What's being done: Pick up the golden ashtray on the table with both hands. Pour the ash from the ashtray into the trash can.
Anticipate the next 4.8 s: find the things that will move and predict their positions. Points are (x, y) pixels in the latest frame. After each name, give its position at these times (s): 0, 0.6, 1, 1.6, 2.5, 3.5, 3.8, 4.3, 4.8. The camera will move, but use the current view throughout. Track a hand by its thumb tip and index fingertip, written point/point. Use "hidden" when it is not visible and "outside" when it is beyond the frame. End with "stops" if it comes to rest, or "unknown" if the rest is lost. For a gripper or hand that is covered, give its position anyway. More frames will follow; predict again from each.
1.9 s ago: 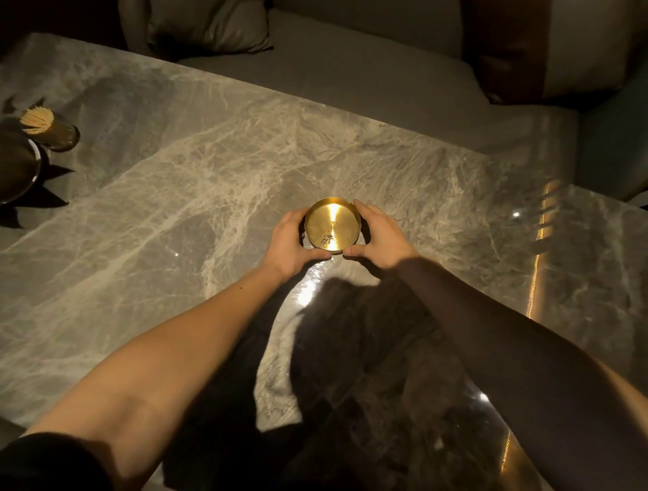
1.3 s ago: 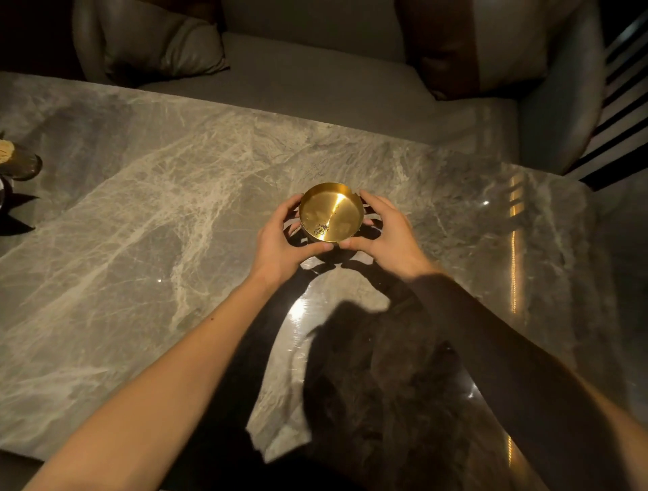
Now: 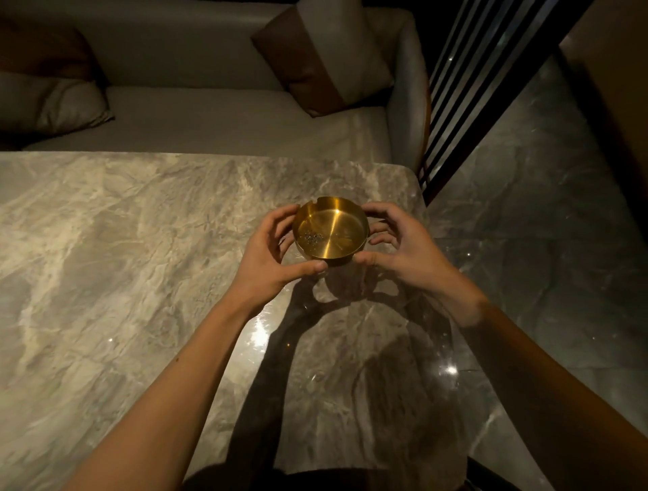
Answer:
golden ashtray: (330, 229) (319, 223) (426, 224) (513, 240) (470, 304) (427, 332) (421, 328) (417, 327) (416, 325)
left hand: (322, 273)/(300, 212) (315, 261)/(296, 204) (447, 258)/(406, 204) (518, 266)/(483, 226) (473, 312)/(458, 297) (425, 328)/(420, 330) (422, 320)/(409, 327) (407, 319)/(409, 327) (415, 332)/(404, 325)
right hand: (349, 262)/(360, 208) (345, 252)/(354, 208) (452, 253)/(452, 207) (536, 261)/(534, 229) (481, 313)/(479, 303) (436, 332)/(432, 333) (431, 331)/(429, 330) (426, 330)/(425, 328) (427, 328)/(423, 323)

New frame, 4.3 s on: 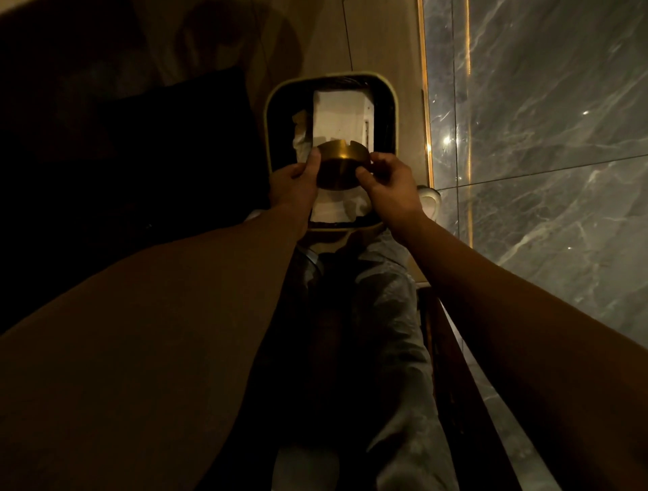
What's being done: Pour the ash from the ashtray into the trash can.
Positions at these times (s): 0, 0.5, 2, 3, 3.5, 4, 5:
golden ashtray: (341, 164) (340, 159) (337, 152) (331, 171) (328, 166) (324, 163) (332, 173)
left hand: (317, 149)/(323, 168) (336, 176)/(319, 159) (363, 190)/(333, 128) (363, 204)/(330, 144) (358, 199)/(324, 143) (360, 178)/(329, 141) (359, 211)/(328, 151)
right hand: (361, 170)/(369, 158) (363, 164)/(360, 149) (355, 155)/(349, 110) (347, 171)/(338, 123) (336, 159)/(331, 112) (333, 150)/(332, 100) (343, 164)/(344, 122)

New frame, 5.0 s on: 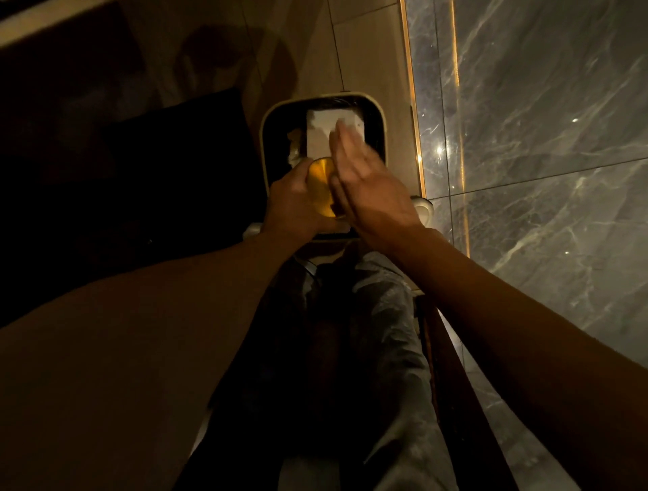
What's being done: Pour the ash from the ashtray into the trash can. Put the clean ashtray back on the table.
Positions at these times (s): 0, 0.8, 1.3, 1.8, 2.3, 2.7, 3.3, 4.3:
golden ashtray: (324, 187) (327, 177) (324, 175) (323, 174) (346, 169) (383, 143) hidden hidden
left hand: (351, 223)/(320, 167) (353, 212)/(327, 157) (342, 211)/(319, 157) (345, 210)/(320, 150) (367, 208)/(332, 152) (380, 110)/(362, 133) unknown
right hand: (334, 179)/(334, 140) (334, 174)/(335, 131) (327, 195)/(322, 156) (333, 176)/(335, 132) (375, 164)/(372, 141) (433, 86)/(405, 87) unknown

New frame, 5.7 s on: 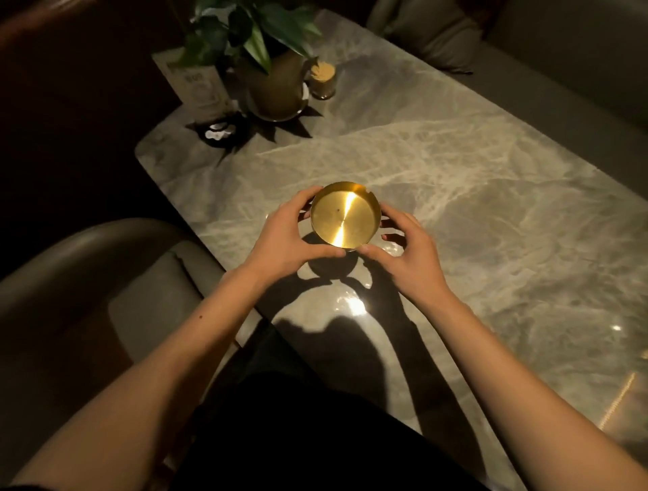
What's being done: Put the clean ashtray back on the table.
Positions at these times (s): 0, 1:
golden ashtray: (345, 216) (189, 154)
left hand: (343, 248)/(323, 185) (192, 181)/(177, 146)
right hand: (352, 241)/(371, 199) (199, 174)/(211, 145)

